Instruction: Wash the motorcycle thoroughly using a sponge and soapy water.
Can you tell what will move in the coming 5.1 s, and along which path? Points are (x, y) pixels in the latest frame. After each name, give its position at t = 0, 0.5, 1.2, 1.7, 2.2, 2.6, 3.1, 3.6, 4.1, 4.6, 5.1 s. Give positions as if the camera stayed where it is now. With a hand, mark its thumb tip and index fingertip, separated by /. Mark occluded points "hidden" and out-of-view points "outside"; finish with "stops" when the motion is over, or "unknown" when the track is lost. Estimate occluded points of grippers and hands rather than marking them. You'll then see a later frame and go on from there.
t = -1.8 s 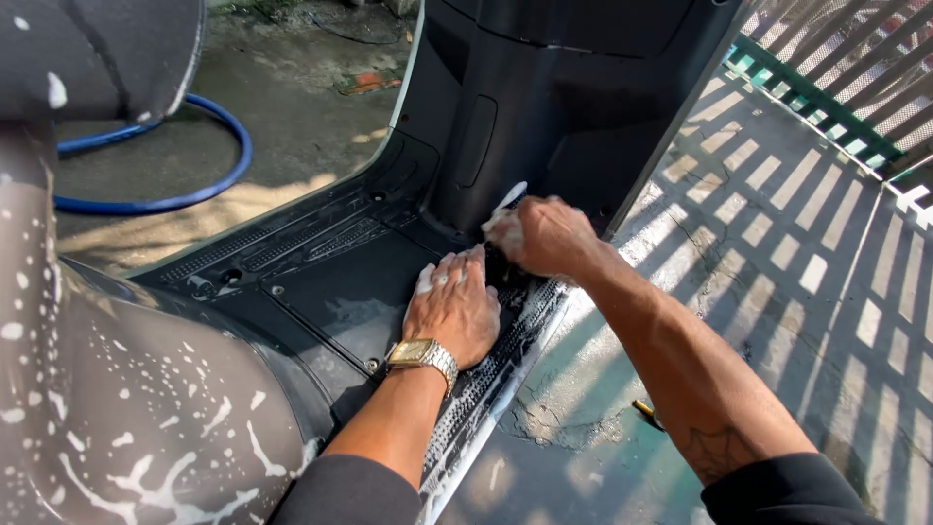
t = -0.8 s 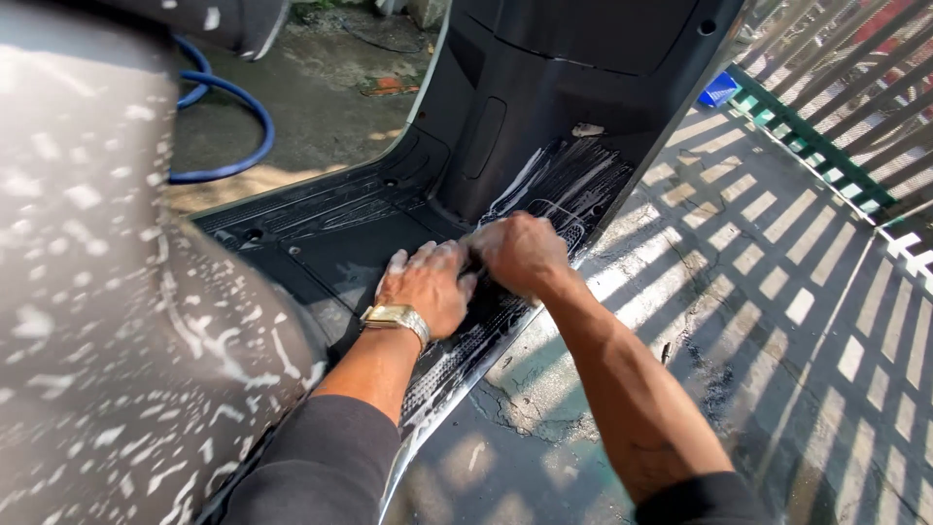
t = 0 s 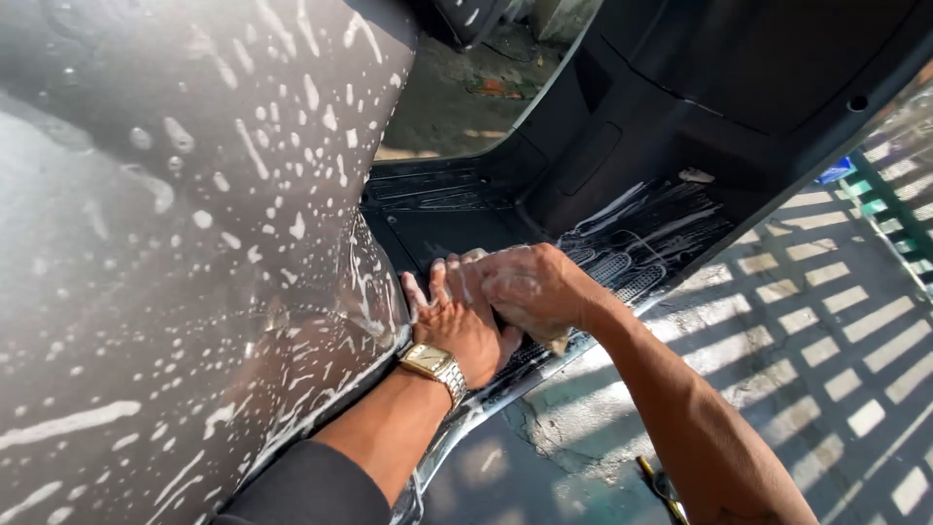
soapy yellow sponge cloth: (532, 318) (437, 208) (526, 329) (547, 342) (497, 391) (523, 379) (438, 485) outside (304, 440) (268, 394) (350, 286)
left hand: (521, 318)/(482, 262) (535, 325)/(488, 265) (506, 414)/(497, 355) (435, 459)/(447, 420) (467, 445)/(422, 417) (452, 494)/(403, 430) (456, 524)/(376, 477) outside outside/(341, 505) (428, 510)/(377, 477) (405, 520)/(426, 430)
right hand: (508, 278)/(500, 262) (432, 209)/(442, 198) (520, 320)/(505, 297) (553, 344)/(504, 337) (498, 397)/(458, 391) (502, 379)/(486, 370) (443, 454)/(436, 469) outside/(298, 521) (332, 445)/(312, 407) (305, 459)/(319, 300) (387, 258)/(392, 202)

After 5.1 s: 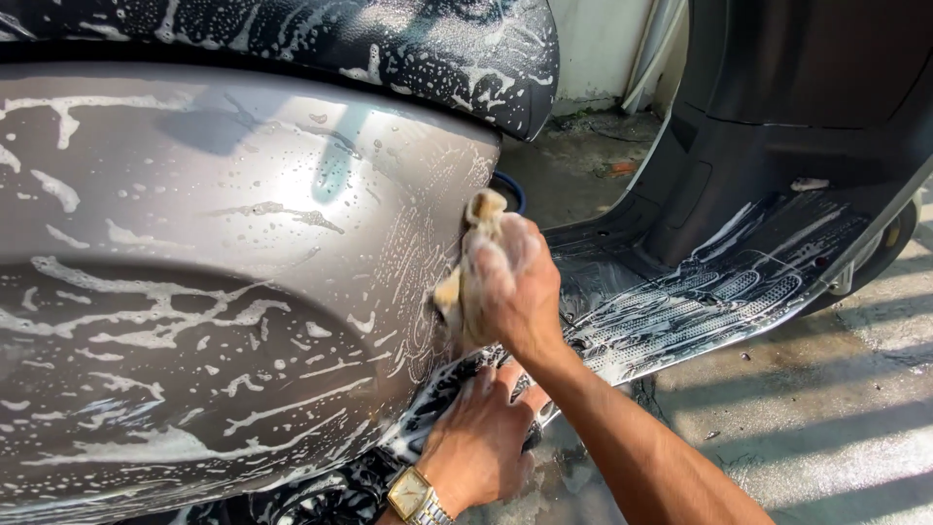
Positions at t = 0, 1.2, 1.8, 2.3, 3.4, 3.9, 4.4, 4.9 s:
soapy yellow sponge cloth: (471, 265) (441, 229) (545, 325) (639, 327) (561, 314) (536, 283) (509, 265) (565, 303)
left hand: (526, 459)/(538, 393) (565, 444)/(549, 393) (521, 392)/(509, 388) (543, 390)/(517, 384) (527, 399)/(509, 382) (563, 426)/(534, 378) (581, 417)/(575, 371) (601, 396)/(549, 328)
right hand: (486, 242)/(492, 222) (454, 210)/(457, 209) (552, 309)/(548, 306) (638, 309)/(633, 314) (572, 334)/(563, 305) (529, 310)/(532, 304) (516, 259)/(503, 265) (565, 307)/(563, 318)

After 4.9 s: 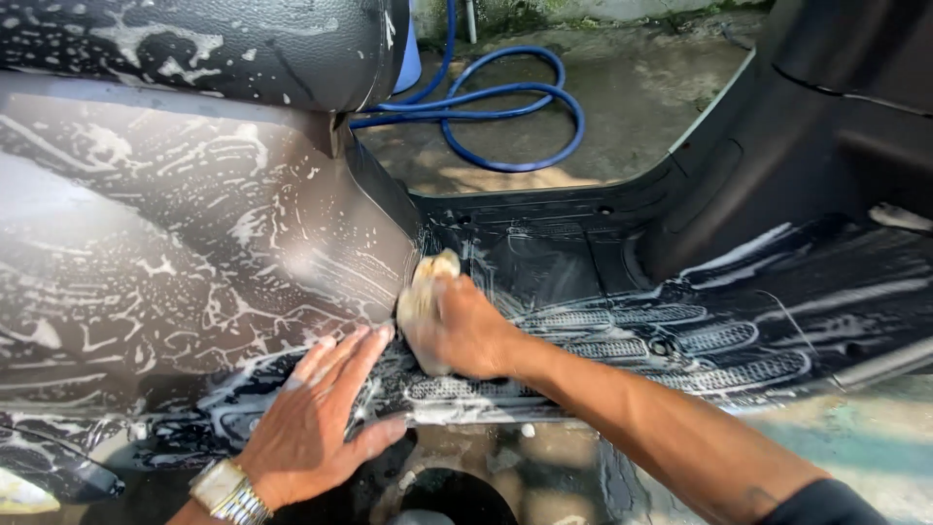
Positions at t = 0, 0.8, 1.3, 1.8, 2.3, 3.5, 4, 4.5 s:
soapy yellow sponge cloth: (427, 303) (551, 250) (558, 253) (580, 264) (510, 223) (568, 251) (518, 272) (536, 284)
left hand: (403, 423)/(391, 329) (586, 285)/(570, 242) (574, 276)/(555, 241) (599, 278)/(590, 268) (544, 258)/(526, 238) (580, 280)/(572, 262) (542, 314)/(537, 296) (565, 307)/(550, 275)
right hand: (421, 308)/(418, 320) (604, 324)/(612, 296) (610, 328)/(622, 287) (609, 322)/(619, 286) (606, 326)/(632, 262) (599, 329)/(625, 267) (607, 337)/(611, 266) (591, 353)/(597, 263)

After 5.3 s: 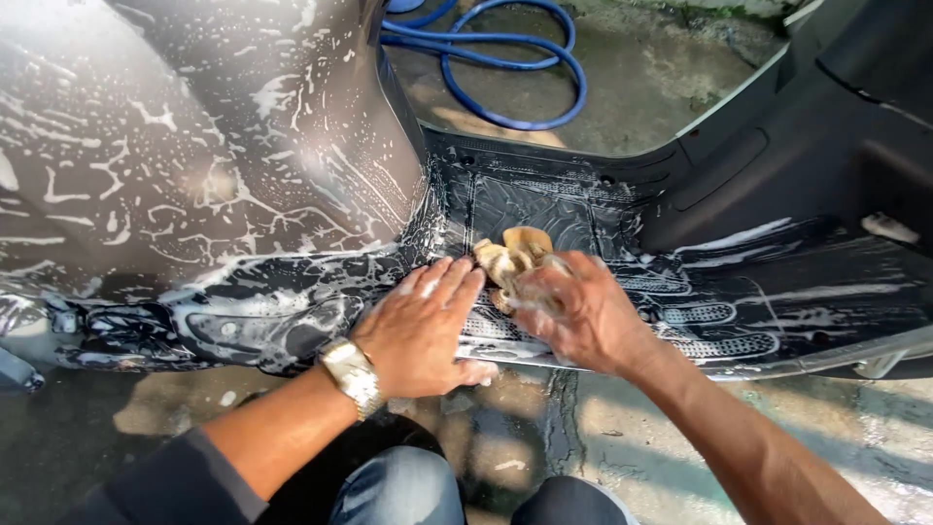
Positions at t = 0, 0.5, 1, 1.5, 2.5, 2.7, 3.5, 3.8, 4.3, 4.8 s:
soapy yellow sponge cloth: (516, 262) (484, 226) (398, 50) (406, 114) (559, 275) (518, 228) (476, 261) (456, 310) (365, 315) (416, 317)
left hand: (493, 376)/(477, 279) (439, 364)/(466, 278) (433, 357)/(476, 291) (451, 371)/(475, 291) (477, 363)/(491, 273) (475, 363)/(479, 277) (361, 356)/(350, 298) (353, 367)/(313, 296) (365, 369)/(305, 310) (360, 368)/(312, 298)
right hand: (492, 274)/(498, 248) (477, 258)/(471, 243) (393, 54)/(402, 46) (392, 128)/(400, 109) (532, 297)/(537, 282) (506, 252)/(523, 235) (470, 286)/(486, 263) (445, 328)/(459, 308) (362, 340)/(371, 308) (419, 359)/(412, 315)

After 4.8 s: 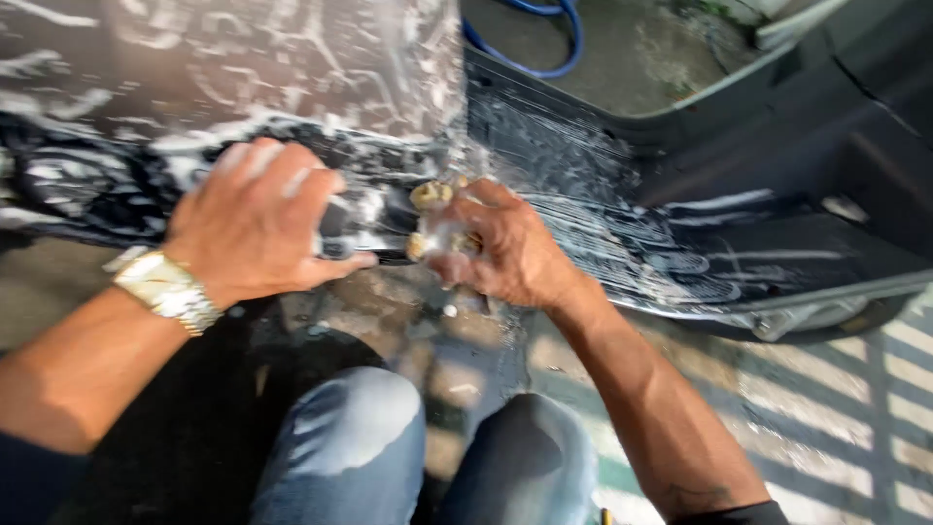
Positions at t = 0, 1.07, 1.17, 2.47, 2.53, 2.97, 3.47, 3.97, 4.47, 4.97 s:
soapy yellow sponge cloth: (440, 219) (414, 218) (478, 230) (375, 203) (424, 222) (437, 217) (517, 230) (621, 233) (706, 235) (686, 245)
left hand: (364, 267)/(323, 182) (362, 269)/(319, 182) (365, 270)/(322, 185) (366, 258)/(302, 135) (364, 256)/(324, 154) (365, 243)/(345, 180) (506, 292)/(513, 184) (664, 329)/(696, 216) (688, 247)/(677, 204) (696, 253)/(684, 215)
right hand: (441, 261)/(433, 218) (438, 240)/(416, 219) (485, 255)/(461, 230) (350, 214)/(352, 178) (411, 224)/(408, 197) (434, 245)/(446, 212) (503, 240)/(498, 220) (633, 265)/(652, 242) (754, 249)/(753, 226) (763, 258)/(772, 238)

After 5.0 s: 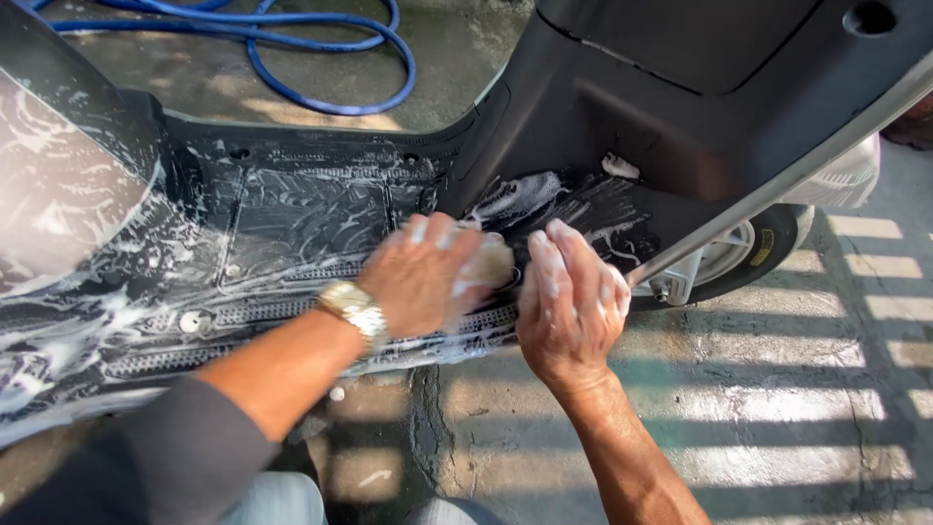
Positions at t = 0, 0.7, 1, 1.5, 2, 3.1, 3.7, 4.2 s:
soapy yellow sponge cloth: (484, 265) (353, 250) (339, 231) (398, 230) (416, 211) (309, 221) (344, 285) (328, 224)
left hand: (493, 274)/(476, 231) (382, 276)/(363, 227) (353, 263)/(340, 215) (400, 257)/(387, 224) (423, 223)/(421, 194) (323, 235)/(303, 217) (353, 284)/(344, 265) (343, 246)/(325, 220)
right hand: (538, 265)/(538, 240) (422, 308)/(442, 269) (411, 302)/(431, 235) (422, 298)/(425, 246) (424, 294)/(427, 244) (389, 298)/(410, 253) (412, 294)/(418, 254) (414, 290)/(422, 248)

